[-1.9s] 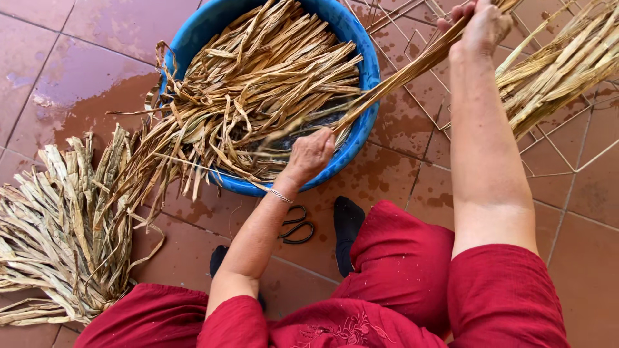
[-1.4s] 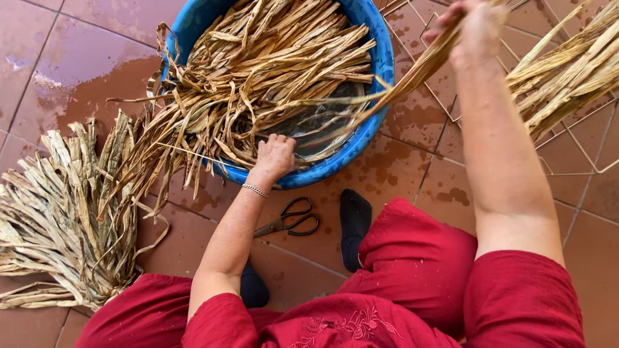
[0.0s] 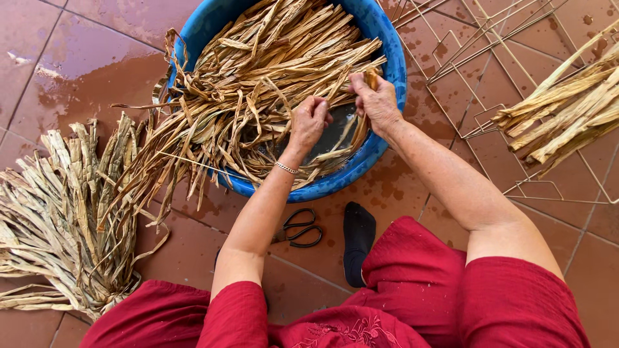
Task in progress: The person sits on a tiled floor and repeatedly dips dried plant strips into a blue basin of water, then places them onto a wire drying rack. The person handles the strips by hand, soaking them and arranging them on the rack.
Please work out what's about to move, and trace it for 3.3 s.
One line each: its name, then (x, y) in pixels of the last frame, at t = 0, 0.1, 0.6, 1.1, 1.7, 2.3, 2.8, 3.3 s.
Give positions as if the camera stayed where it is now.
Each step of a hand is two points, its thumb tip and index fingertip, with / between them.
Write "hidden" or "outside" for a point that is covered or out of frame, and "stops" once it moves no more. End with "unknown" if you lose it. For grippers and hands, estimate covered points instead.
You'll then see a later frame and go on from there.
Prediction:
thick bundle of dried plant strips: (364, 116) (360, 117) (363, 97) (398, 61) (421, 75) (430, 81) (381, 106) (384, 101)
left hand: (326, 101)/(328, 103) (336, 102)/(339, 105) (355, 66)/(359, 60) (364, 98)/(364, 102) (333, 139)/(330, 142) (293, 150)/(296, 152) (327, 92)/(327, 87) (331, 108)/(332, 115)
right hand: (355, 77)/(354, 80) (352, 74)/(353, 76) (362, 38)/(357, 50) outside outside (507, 8)/(486, 19) (386, 65)/(388, 64) (386, 65)/(383, 64)

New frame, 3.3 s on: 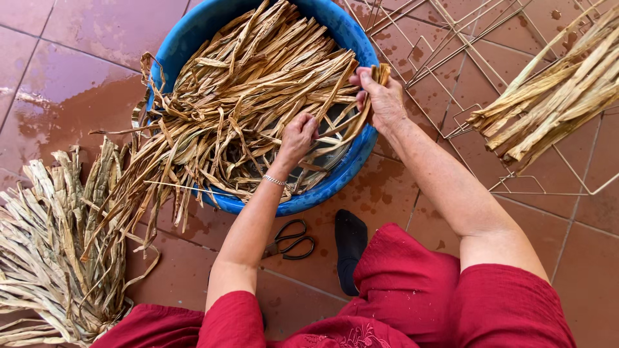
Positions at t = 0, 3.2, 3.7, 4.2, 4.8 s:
thick bundle of dried plant strips: (366, 108) (362, 44) (386, 59) (369, 99) (309, 146)
left hand: (315, 119)/(317, 126) (345, 85)/(343, 80) (311, 124)/(311, 115) (292, 151)/(293, 149) (299, 164)/(296, 160)

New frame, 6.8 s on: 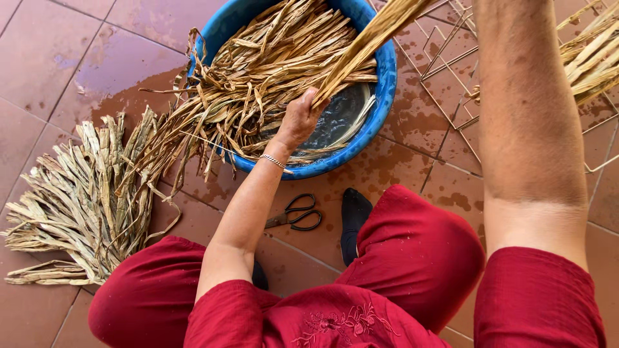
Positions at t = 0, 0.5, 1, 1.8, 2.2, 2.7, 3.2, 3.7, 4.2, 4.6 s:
thick bundle of dried plant strips: (372, 39) (425, 69) (435, 58) outside outside (554, 94) (573, 90) hidden hidden hidden
left hand: (327, 100)/(323, 96) (315, 134)/(314, 133) (285, 79)/(278, 78) (495, 6)/outside (340, 99)/(344, 95) (304, 130)/(307, 128) (296, 132)/(300, 129) (286, 139)/(288, 137) (328, 153)/(328, 152) (337, 172)/(337, 166)

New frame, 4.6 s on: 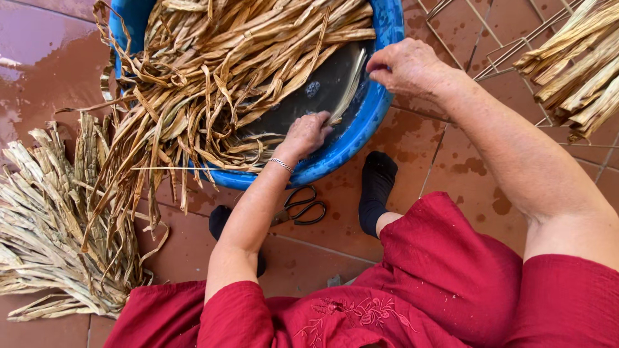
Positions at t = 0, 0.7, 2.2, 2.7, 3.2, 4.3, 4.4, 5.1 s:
thin bundle of dried plant strips: (348, 89) (340, 76) (288, 93) (286, 96) (334, 50) (341, 47) (343, 47) (384, 15)
left hand: (329, 129)/(328, 121) (337, 76)/(344, 87) (270, 91)/(277, 93) (243, 111)/(256, 104) (269, 117)/(264, 131) (340, 48)/(349, 71) (341, 42)/(353, 65) (361, 59)/(361, 66)
right hand: (372, 78)/(369, 70) (339, 63)/(331, 71) unknown

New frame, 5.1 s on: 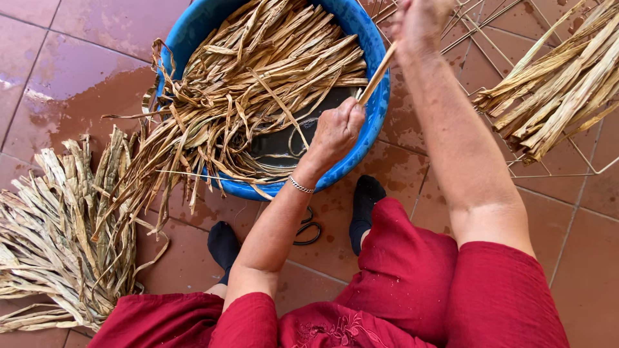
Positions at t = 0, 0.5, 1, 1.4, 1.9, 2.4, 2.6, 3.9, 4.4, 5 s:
thin bundle of dried plant strips: (377, 75) (398, 90) (360, 111) (366, 132) (356, 124) (354, 99) (374, 95) (398, 92) (371, 154) (365, 142)
left hand: (358, 106)/(358, 112) (303, 154)/(299, 163) (273, 162)/(276, 147) (326, 118)/(321, 112) (336, 125)/(338, 120) (338, 108)/(344, 115) (332, 128)/(332, 132) (266, 111)/(267, 111) (254, 85)/(262, 87) (270, 120)/(275, 121)

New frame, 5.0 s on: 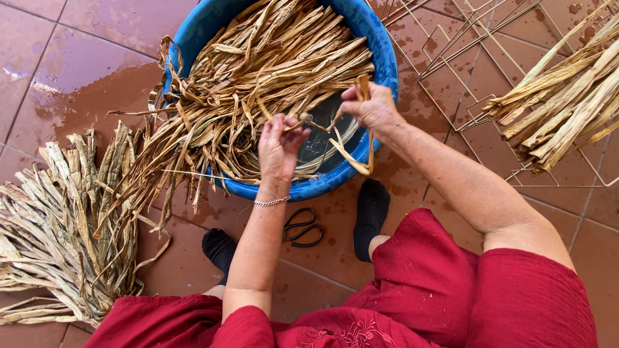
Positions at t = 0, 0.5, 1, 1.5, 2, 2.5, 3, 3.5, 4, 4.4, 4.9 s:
thin bundle of dried plant strips: (370, 145) (378, 136) (368, 141) (364, 136) (374, 108) (389, 98) (382, 114) (385, 124) (381, 130) (373, 129) (361, 114)
left hand: (276, 120)/(281, 121) (308, 136)/(302, 137) (327, 112)/(335, 122) (339, 122)/(337, 123) (334, 120)/(340, 132) (320, 144)/(322, 149) (297, 123)/(299, 118) (319, 112)/(313, 90) (306, 137)/(307, 132) (317, 132)/(317, 132) (346, 88)/(351, 84)
right hand: (344, 106)/(348, 97) (351, 93)/(358, 85) (339, 99)/(332, 96) (340, 94)/(349, 95) (363, 56)/(368, 64) (430, 21)/(426, 28) (391, 58)/(394, 64) (383, 76)/(384, 78) (374, 85)/(375, 86) (363, 80)/(367, 81) (352, 73)/(343, 76)

